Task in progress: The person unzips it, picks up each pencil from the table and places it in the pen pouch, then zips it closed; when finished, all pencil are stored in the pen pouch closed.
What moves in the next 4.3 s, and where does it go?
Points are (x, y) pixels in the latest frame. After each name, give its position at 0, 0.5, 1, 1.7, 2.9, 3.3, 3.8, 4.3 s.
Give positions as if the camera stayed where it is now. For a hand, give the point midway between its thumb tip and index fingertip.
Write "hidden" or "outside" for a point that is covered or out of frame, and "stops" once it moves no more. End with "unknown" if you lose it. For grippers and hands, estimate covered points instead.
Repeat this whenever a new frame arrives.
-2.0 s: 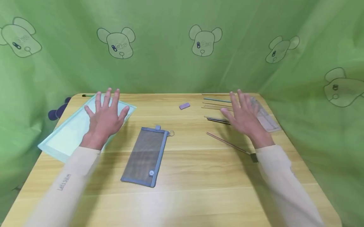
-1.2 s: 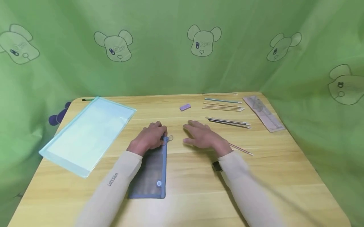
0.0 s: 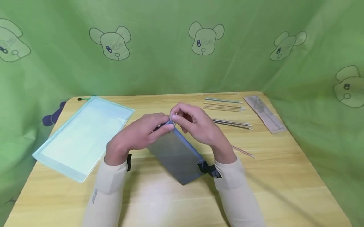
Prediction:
blue mesh pen pouch: (176, 154) (168, 141) (157, 130) (155, 121) (155, 141) (156, 149) (155, 134) (156, 141)
left hand: (179, 130) (168, 120) (144, 111) (136, 108) (162, 129) (164, 135) (159, 132) (164, 141)
right hand: (181, 119) (178, 124) (189, 127) (207, 121) (182, 130) (180, 134) (194, 125) (241, 137)

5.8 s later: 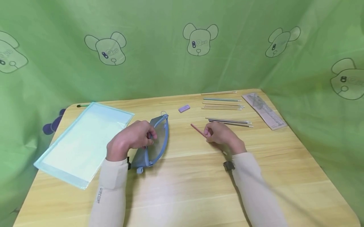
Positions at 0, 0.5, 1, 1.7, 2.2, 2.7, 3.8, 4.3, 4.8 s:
blue mesh pen pouch: (155, 142) (156, 140) (157, 138) (167, 148) (167, 144) (170, 144) (170, 138) stops
red pencil: (205, 136) (204, 139) (194, 132) (181, 141) (178, 142) hidden hidden hidden hidden
black pencil: (231, 124) (231, 124) (231, 124) (231, 124) (231, 124) (231, 124) (230, 122) (231, 127) (216, 131)
left hand: (164, 141) (164, 139) (166, 137) (179, 141) (182, 138) (179, 134) (172, 135) stops
right hand: (215, 138) (210, 138) (202, 130) (186, 134) (183, 135) (181, 133) (243, 123) (241, 127) (222, 130)

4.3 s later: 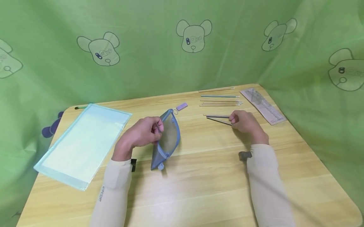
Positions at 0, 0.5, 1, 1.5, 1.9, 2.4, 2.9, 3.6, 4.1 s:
blue mesh pen pouch: (167, 137) (166, 138) (166, 137) (166, 136) (166, 136) (169, 135) (179, 147) (179, 136) (171, 135)
black pencil: (228, 124) (213, 128) (208, 130) (204, 131) (200, 129) (190, 130) (187, 136) hidden hidden
left hand: (169, 134) (169, 134) (168, 134) (169, 133) (168, 133) (171, 132) (190, 139) (178, 130) (169, 132)
right hand: (239, 123) (220, 127) (215, 129) (213, 131) (208, 128) (199, 129) (194, 132) (192, 125) (225, 113)

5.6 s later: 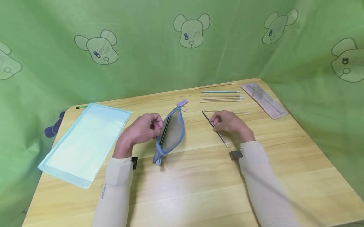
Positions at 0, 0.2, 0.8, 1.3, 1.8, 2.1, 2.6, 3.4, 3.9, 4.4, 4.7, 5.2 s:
blue mesh pen pouch: (171, 133) (170, 133) (169, 133) (169, 132) (169, 131) (170, 130) (179, 138) (182, 135) (186, 135) (181, 130) stops
dark blue pencil: (215, 129) (212, 129) (207, 128) (204, 129) (199, 122) (200, 123) (195, 130) (188, 130) (193, 131) hidden hidden hidden
left hand: (168, 131) (168, 130) (168, 130) (168, 129) (167, 129) (168, 128) (184, 133) (186, 126) (187, 129) (180, 128) stops
right hand: (221, 126) (219, 127) (217, 128) (214, 130) (209, 123) (206, 123) (198, 127) (190, 130) (190, 132) (210, 114) (235, 110) (238, 120)

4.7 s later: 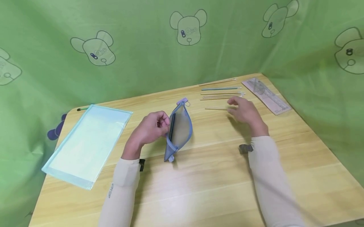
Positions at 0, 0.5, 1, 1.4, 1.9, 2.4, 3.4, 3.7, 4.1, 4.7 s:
blue mesh pen pouch: (179, 130) (178, 130) (177, 130) (177, 130) (174, 130) (174, 129) (183, 140) (186, 132) (177, 129) (174, 129)
yellow pencil: (225, 109) (227, 115) (217, 121) (214, 121) (205, 125) (199, 120) (187, 131) hidden hidden hidden
left hand: (177, 128) (176, 129) (175, 129) (174, 128) (172, 127) (171, 126) (192, 130) (189, 127) (175, 126) (171, 128)
right hand: (236, 107) (239, 117) (225, 122) (222, 122) (216, 126) (211, 120) (194, 128) (194, 126) (213, 107) (234, 97)

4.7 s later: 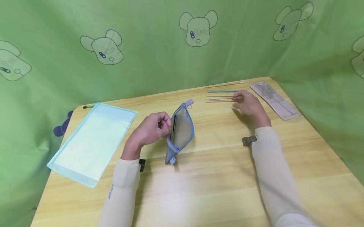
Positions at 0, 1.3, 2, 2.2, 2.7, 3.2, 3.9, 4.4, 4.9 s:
blue mesh pen pouch: (180, 131) (178, 132) (178, 131) (178, 131) (182, 131) (188, 140) (186, 131) (181, 133) (181, 133)
yellow pencil: (226, 102) (216, 130) (215, 131) (209, 130) (207, 137) (197, 140) hidden hidden hidden
yellow pencil: (226, 99) (226, 99) (226, 99) (226, 99) (226, 99) (226, 99) (226, 99) (226, 99) (231, 105)
left hand: (178, 129) (175, 129) (176, 129) (175, 128) (182, 129) (196, 135) (183, 128) (180, 130) (179, 130)
right hand: (241, 100) (225, 122) (222, 124) (218, 121) (210, 124) (199, 127) (205, 114) (233, 100) (240, 104)

